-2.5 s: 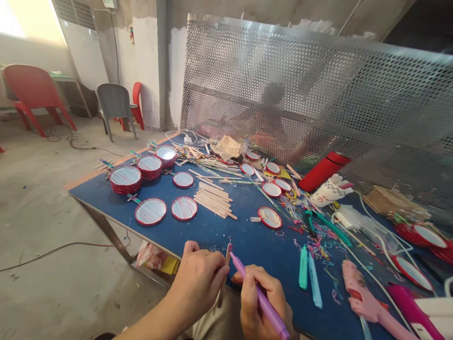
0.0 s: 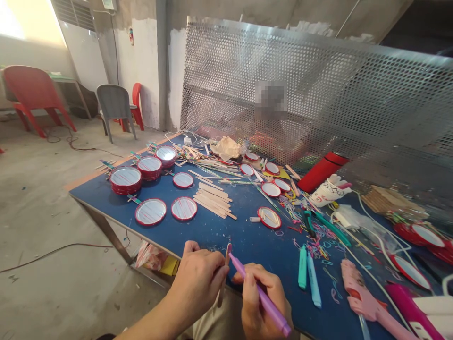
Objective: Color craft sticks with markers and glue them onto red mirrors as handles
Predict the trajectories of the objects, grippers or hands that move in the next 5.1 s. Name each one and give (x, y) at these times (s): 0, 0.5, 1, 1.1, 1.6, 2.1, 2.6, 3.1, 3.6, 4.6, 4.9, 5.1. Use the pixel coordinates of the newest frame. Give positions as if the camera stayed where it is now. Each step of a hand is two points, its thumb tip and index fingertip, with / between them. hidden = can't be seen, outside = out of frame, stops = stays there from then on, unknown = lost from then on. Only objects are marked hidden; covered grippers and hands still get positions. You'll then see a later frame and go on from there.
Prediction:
wooden craft stick with colored tip: (225, 267) (225, 267) (225, 267) (225, 267) (226, 268) (229, 258) (231, 247) (228, 245) (223, 244) (224, 248) stops
purple marker: (260, 295) (265, 295) (259, 295) (265, 295) (268, 277) (255, 261) (259, 248) (260, 244) stops
light blue marker: (314, 280) (314, 280) (314, 280) (314, 280) (314, 280) (314, 280) (314, 280) (311, 261) (298, 264) (250, 276) (253, 275) (249, 273)
left hand: (222, 263)/(219, 282) (222, 263)/(217, 282) (222, 262)/(218, 282) (222, 262)/(218, 282) (221, 262)/(218, 282) (220, 262)/(220, 279) (223, 256)/(220, 268) (218, 257)/(215, 267) (215, 257)/(216, 268) (214, 265)/(215, 278) stops
right hand: (248, 272)/(243, 273) (255, 272)/(249, 277) (250, 271)/(244, 273) (254, 273)/(249, 276) (253, 259)/(255, 254) (237, 245)/(244, 244) (275, 253)/(260, 232) (315, 266)/(312, 253) unknown

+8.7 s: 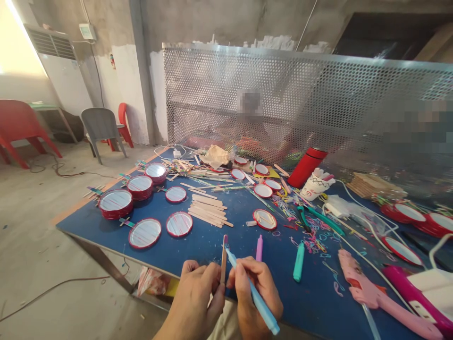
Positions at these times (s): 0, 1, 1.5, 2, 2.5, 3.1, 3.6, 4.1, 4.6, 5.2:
purple marker: (259, 249) (259, 249) (259, 249) (259, 249) (259, 249) (259, 249) (259, 249) (259, 249) (259, 249) (236, 247)
light blue marker: (252, 291) (256, 293) (254, 294) (253, 296) (254, 298) (258, 299) (263, 269) (271, 260) stops
left hand: (214, 281)/(218, 295) (213, 281)/(218, 295) (213, 281)/(218, 296) (213, 284)/(219, 297) (212, 282)/(218, 295) (213, 281)/(218, 295) (219, 278)/(218, 297) stops
right hand: (239, 265)/(236, 266) (244, 264)/(238, 269) (243, 265)/(237, 269) (241, 268)/(235, 271) (243, 267)/(237, 271) (247, 268)/(240, 272) (258, 254)/(252, 244) (292, 252)/(290, 241) (288, 250)/(285, 241) (259, 240)/(252, 243)

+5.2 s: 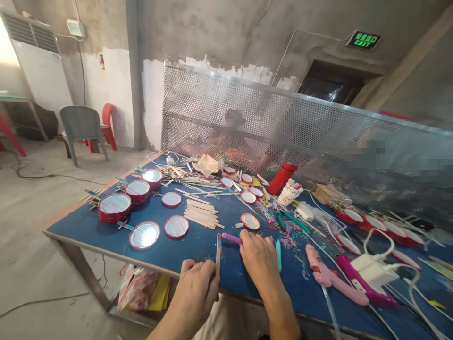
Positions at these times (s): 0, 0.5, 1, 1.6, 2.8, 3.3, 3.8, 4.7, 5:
purple marker: (234, 239) (249, 275) (248, 268) (250, 269) (251, 268) (253, 269) stops
right hand: (248, 239)/(242, 242) (237, 267)/(237, 265) stops

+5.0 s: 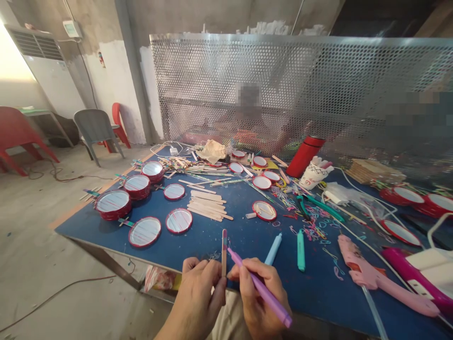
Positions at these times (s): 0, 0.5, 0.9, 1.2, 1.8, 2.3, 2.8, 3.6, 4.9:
purple marker: (260, 287) (260, 286) (259, 286) (260, 285) (258, 287) (257, 287) (263, 287) (269, 265) (247, 236)
mint green marker: (301, 250) (301, 250) (301, 250) (301, 250) (301, 250) (301, 250) (301, 250) (301, 250) (270, 274)
right hand: (243, 268)/(241, 266) (243, 267)/(243, 264) (243, 267)/(241, 267) (244, 268)/(241, 268) (241, 269)/(239, 268) (239, 271)/(237, 269) (245, 266)/(244, 267) (257, 250)/(253, 244) (263, 270)/(253, 257)

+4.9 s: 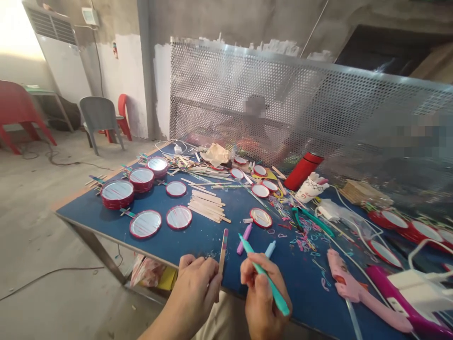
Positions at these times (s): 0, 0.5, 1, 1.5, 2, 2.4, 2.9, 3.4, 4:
mint green marker: (265, 276) (253, 290) (255, 289) (253, 288) (253, 290) stops
right hand: (258, 271)/(249, 258) (246, 279)/(238, 272) stops

